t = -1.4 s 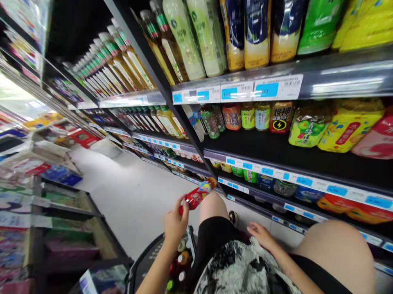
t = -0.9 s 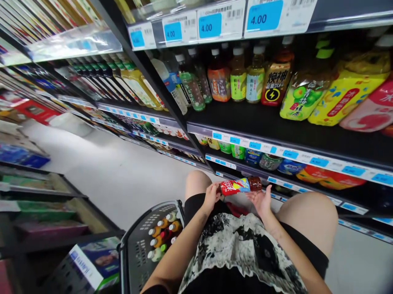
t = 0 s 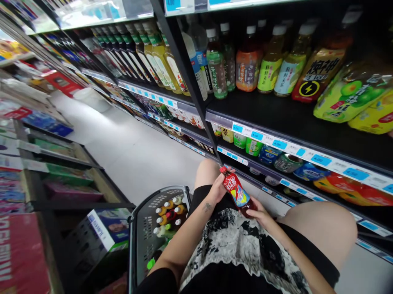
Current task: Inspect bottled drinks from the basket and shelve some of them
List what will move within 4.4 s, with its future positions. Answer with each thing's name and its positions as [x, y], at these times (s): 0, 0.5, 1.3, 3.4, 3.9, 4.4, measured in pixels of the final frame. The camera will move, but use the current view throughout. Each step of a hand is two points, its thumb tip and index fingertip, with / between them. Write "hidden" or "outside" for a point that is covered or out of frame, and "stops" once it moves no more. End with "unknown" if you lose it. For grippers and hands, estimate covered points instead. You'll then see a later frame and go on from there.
red-labeled iced tea bottle with red cap: [238, 192] [254, 194] [272, 205] [277, 213] [261, 196] [261, 186]
left hand: [224, 175]/[231, 169] [257, 197]/[255, 169] [276, 199]/[279, 177] [288, 189]/[285, 194] [266, 166]/[263, 177] [270, 186]/[259, 180]
right hand: [247, 211]/[242, 198] [265, 212]/[249, 209] [282, 214]/[258, 222] unknown

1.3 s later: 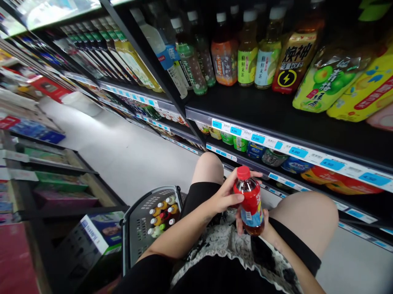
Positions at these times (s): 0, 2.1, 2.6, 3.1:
red-labeled iced tea bottle with red cap: [250, 203] [248, 212] [242, 193] [245, 183]
left hand: [245, 198]/[254, 174] [256, 187]/[259, 192] [242, 164]/[244, 174] [251, 183]/[244, 177]

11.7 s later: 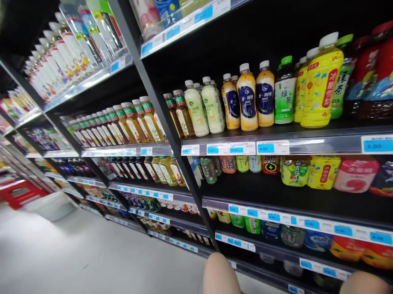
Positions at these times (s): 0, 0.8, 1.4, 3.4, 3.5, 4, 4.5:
large amber tea bottle with orange-striped label and white cap: hidden outside outside [327, 285] [323, 285] [320, 290] [314, 277]

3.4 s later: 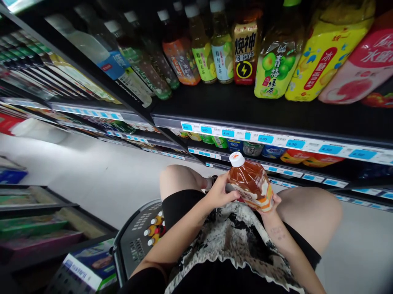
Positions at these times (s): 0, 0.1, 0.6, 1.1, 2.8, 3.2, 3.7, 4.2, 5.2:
large amber tea bottle with orange-striped label and white cap: [252, 184] [249, 184] [243, 187] [244, 180] [239, 178] [239, 178] [237, 177] [239, 175] [221, 113]
left hand: [240, 197]/[244, 178] [237, 193]/[243, 175] [229, 198]/[238, 175] [231, 178]/[238, 171] [246, 189]/[221, 147] [252, 195]/[215, 159] [248, 203]/[213, 161] [249, 205]/[215, 156] [200, 119]/[193, 88]
right hand: [271, 193]/[257, 183] [269, 194]/[254, 181] [263, 198]/[246, 182] [262, 195]/[245, 182] [256, 206]/[246, 175] [261, 207]/[247, 172] [259, 208]/[244, 170] [262, 210]/[243, 171] [224, 161]/[240, 100]

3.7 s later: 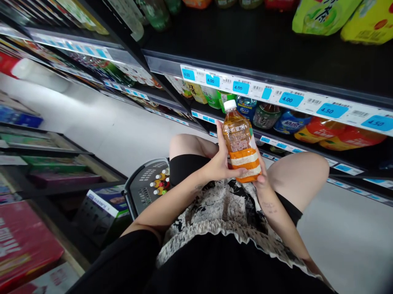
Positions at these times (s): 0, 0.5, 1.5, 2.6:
large amber tea bottle with orange-striped label and white cap: [241, 145] [244, 143] [239, 24] [253, 7]
left hand: [250, 172]/[216, 122] [251, 175]/[219, 115] [200, 14]/outside outside
right hand: [261, 180]/[250, 140] [264, 182]/[249, 141] [231, 113]/[278, 2] [229, 91]/[244, 60]

